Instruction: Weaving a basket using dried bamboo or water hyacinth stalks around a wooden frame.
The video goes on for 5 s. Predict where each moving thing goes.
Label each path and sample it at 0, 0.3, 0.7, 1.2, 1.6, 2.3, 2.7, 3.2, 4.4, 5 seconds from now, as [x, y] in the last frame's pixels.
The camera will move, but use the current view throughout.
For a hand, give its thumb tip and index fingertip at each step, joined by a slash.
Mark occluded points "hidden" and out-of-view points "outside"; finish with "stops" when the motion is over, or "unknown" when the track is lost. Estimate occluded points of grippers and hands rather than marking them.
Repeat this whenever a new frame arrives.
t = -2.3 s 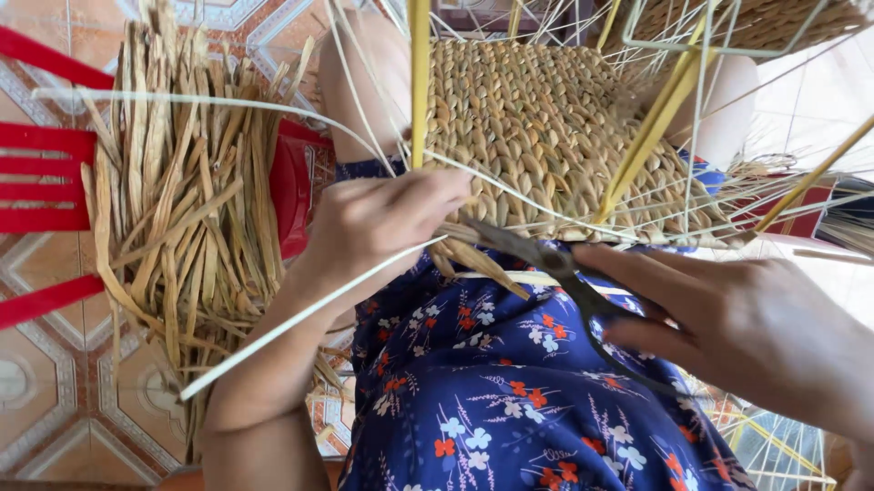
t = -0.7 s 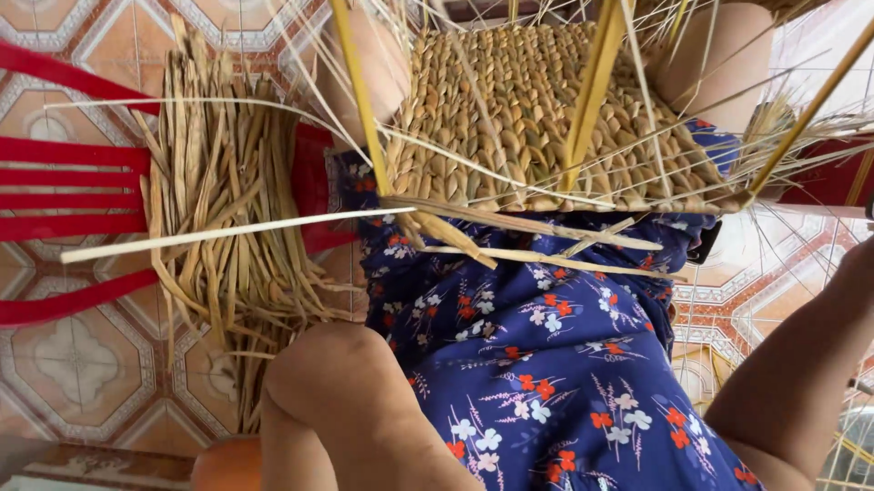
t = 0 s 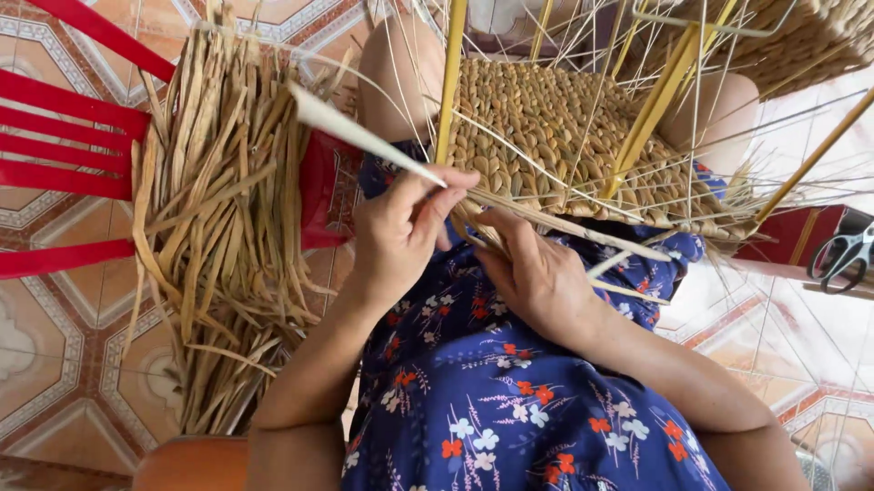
partly woven basket with frame: [560, 147] [569, 144] [572, 142] [576, 144] [580, 145] [589, 141] [588, 144] [584, 147] [584, 154] [579, 147]
left hand: [456, 186]/[459, 169] [496, 215]/[505, 186] [497, 183]/[490, 169] [499, 187]/[494, 172] [505, 204]/[502, 185] [508, 210]/[511, 197] [492, 202]/[496, 192] [504, 178]/[502, 172] [507, 179]/[479, 156] [497, 185]/[487, 169]
right hand: [478, 262]/[490, 214] [532, 215]/[522, 199] [570, 243]/[566, 217] [561, 224]/[563, 187] [546, 196]/[571, 202] [556, 220]/[565, 204] [526, 198]/[521, 143] [632, 255]/[601, 269] [553, 246]/[557, 229] [548, 294]/[555, 268]

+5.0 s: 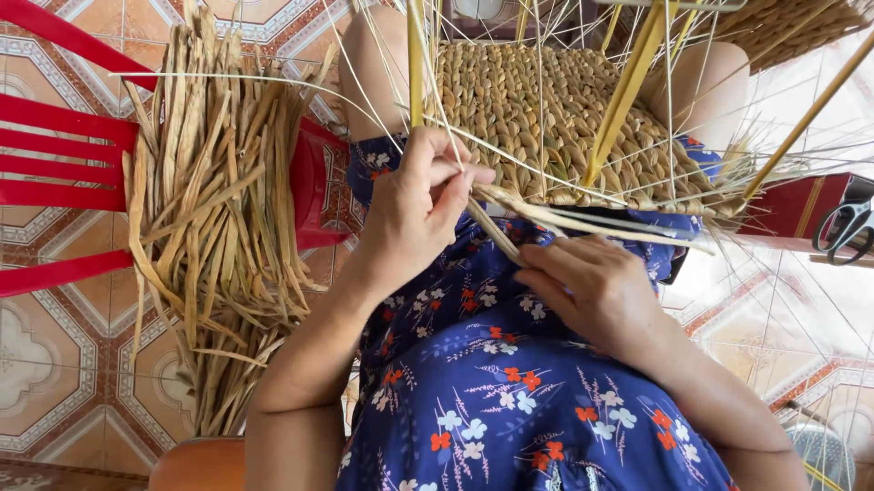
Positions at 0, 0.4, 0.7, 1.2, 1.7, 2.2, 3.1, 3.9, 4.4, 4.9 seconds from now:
long flat dried hyacinth stalk: hidden hidden hidden hidden hidden hidden hidden hidden [161, 79] [208, 93]
left hand: [471, 171]/[460, 156] [492, 190]/[483, 180] [491, 192]/[484, 183] [503, 193]/[499, 186] [503, 180]/[495, 182] [380, 166]/[382, 148] [202, 171]/[210, 166] [143, 76]/[143, 86] [174, 92]/[175, 100] [214, 108]/[210, 109]
right hand: [532, 275]/[537, 249] [556, 248]/[556, 229] [540, 228]/[548, 207] [541, 178]/[537, 169] [551, 219]/[563, 209] [578, 177]/[596, 181] [591, 197]/[598, 193] [594, 193]/[598, 190] [621, 204]/[632, 206] [546, 264]/[539, 228]

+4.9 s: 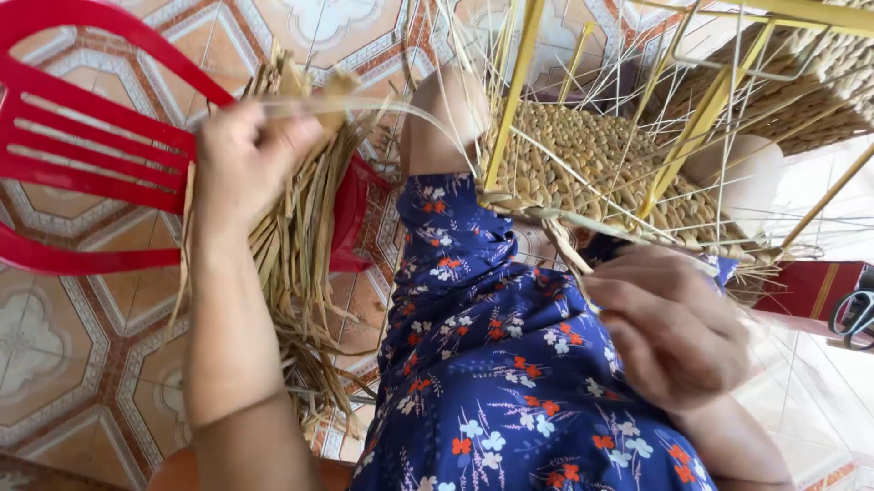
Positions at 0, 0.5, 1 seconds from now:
partly woven basket with frame: [601, 175] [601, 175] [618, 180]
long flat dried hyacinth stalk: [311, 105] [629, 358] hidden
left hand: [314, 118]/[309, 118] [280, 159]/[237, 110] [567, 240]/[575, 212]
right hand: [597, 291]/[597, 257] [750, 368]/[733, 354] outside

